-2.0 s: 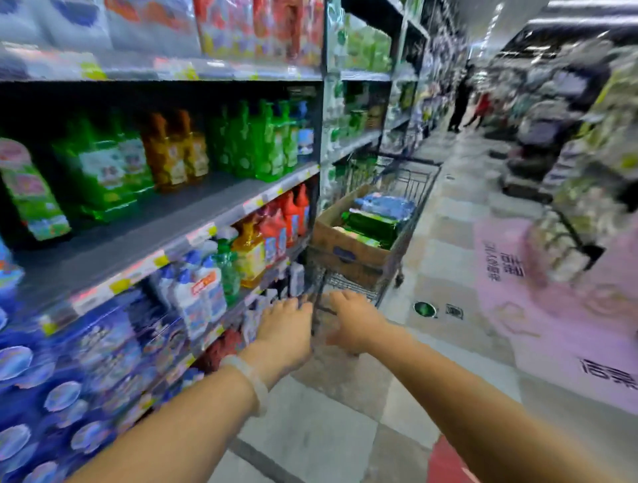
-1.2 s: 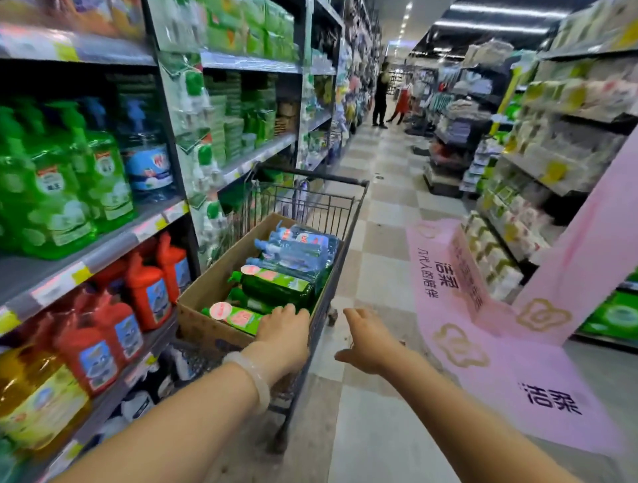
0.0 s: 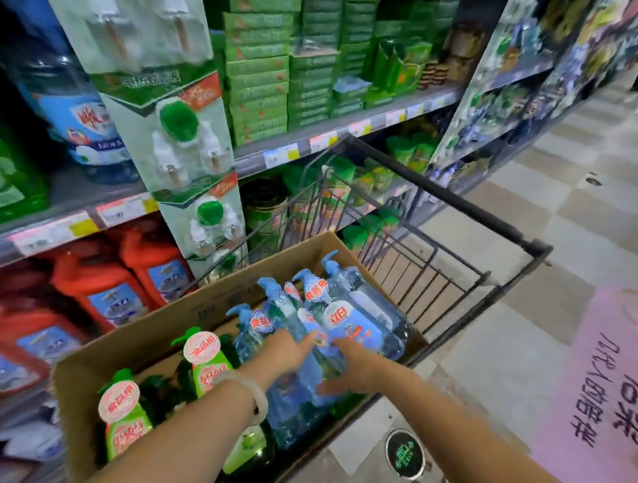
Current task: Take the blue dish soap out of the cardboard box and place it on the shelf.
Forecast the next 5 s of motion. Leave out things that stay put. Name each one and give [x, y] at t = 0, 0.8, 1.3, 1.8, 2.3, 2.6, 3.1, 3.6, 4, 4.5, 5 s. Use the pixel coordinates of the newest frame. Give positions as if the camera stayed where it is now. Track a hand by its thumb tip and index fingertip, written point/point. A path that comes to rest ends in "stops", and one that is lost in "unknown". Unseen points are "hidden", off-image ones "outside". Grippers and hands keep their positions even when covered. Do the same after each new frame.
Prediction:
blue dish soap pump bottle: [303, 341] [287, 365] [249, 329] outside hidden hidden hidden hidden hidden hidden hidden
left hand: [317, 331]/[307, 344] [304, 350]/[296, 348] [264, 346]/[237, 322] unknown
right hand: [314, 385]/[328, 340] [299, 370]/[286, 361] [271, 349]/[248, 315] unknown

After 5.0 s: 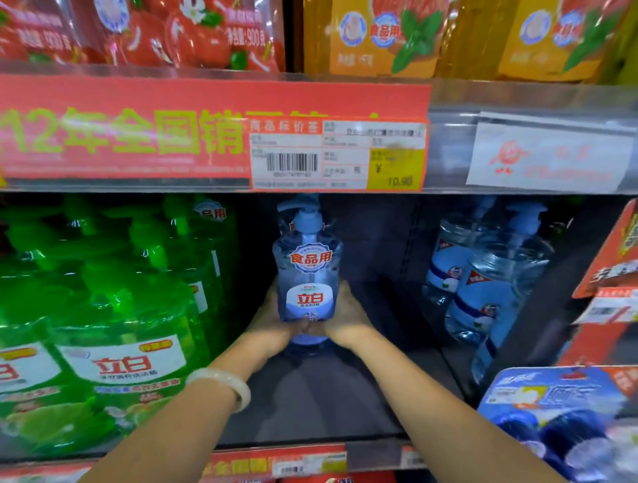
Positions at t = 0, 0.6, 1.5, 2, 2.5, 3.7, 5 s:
left hand: [311, 323]/[289, 278] [298, 368]/[295, 331] outside unknown
right hand: [301, 323]/[325, 280] [311, 367]/[331, 326] outside unknown

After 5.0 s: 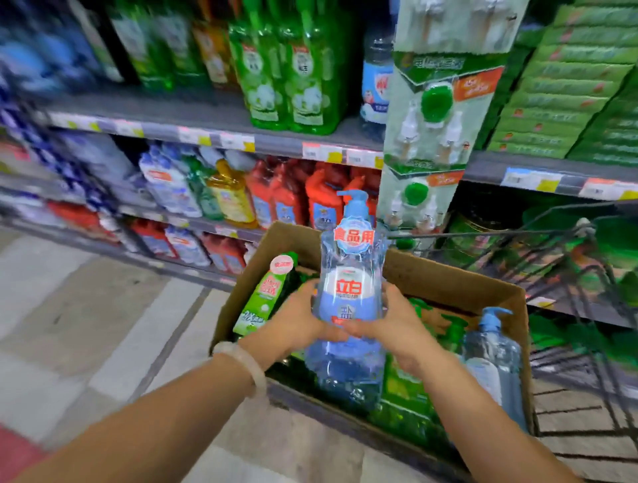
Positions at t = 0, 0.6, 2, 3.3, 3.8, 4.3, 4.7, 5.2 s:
blue dish soap pump bottle: [348, 296] outside outside outside [5, 45] stops
left hand: [346, 339]/[336, 289] outside outside outside outside outside stops
right hand: [342, 330]/[360, 293] outside outside outside/[13, 58] [4, 63]/[28, 51] [9, 63]/[31, 52] [2, 56]/[33, 52] [7, 57]/[34, 53]

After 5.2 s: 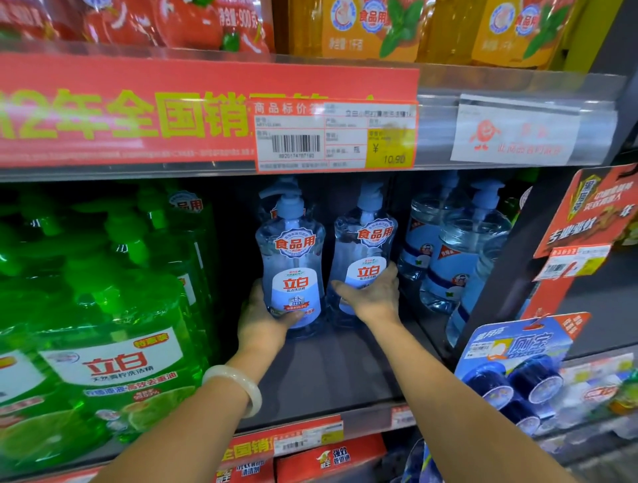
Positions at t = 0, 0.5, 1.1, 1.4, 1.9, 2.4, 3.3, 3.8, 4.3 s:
left hand: [302, 313]/[272, 280] [316, 344]/[292, 310] outside outside outside outside outside outside outside
right hand: [332, 283]/[381, 264] [335, 337]/[358, 304] outside outside unknown

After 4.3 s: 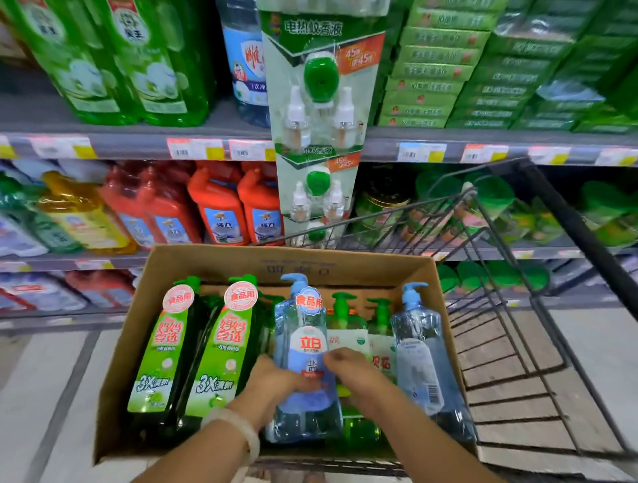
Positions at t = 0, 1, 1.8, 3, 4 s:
blue dish soap pump bottle: [304, 364] [13, 337] outside outside outside
left hand: [320, 389]/[302, 371] [12, 407]/[13, 334] outside outside outside
right hand: [322, 354]/[319, 355] [36, 381]/[25, 305] unknown

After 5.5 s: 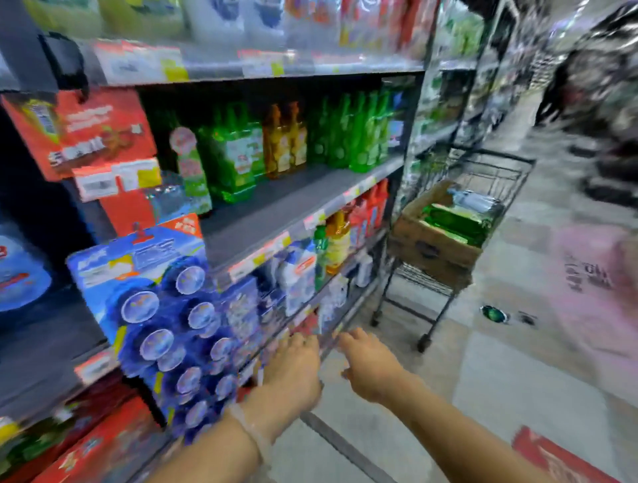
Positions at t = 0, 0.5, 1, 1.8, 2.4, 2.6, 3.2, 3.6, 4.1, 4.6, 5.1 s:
blue dish soap pump bottle: [476, 202] [476, 202] [476, 202] [476, 202] [476, 202] [474, 202] [475, 208] [474, 211] [474, 209] [474, 191] [501, 210]
left hand: [316, 370]/[312, 339] [489, 331]/[484, 311] [527, 247]/[521, 234] [520, 205]/[509, 198] [487, 201]/[478, 199] [481, 205]/[470, 202] [465, 198]/[461, 206] [488, 197]/[474, 206] [488, 199]/[471, 205] [496, 185]/[477, 179] [532, 215]/[511, 203]
right hand: [345, 364]/[337, 333] [528, 341]/[523, 313] [549, 252]/[548, 238] [542, 203]/[537, 198] [495, 196]/[490, 191] [486, 201]/[479, 195] [481, 197]/[475, 198] [473, 203]/[475, 208] [479, 203]/[475, 206] [485, 191]/[474, 185] [525, 211]/[512, 198]

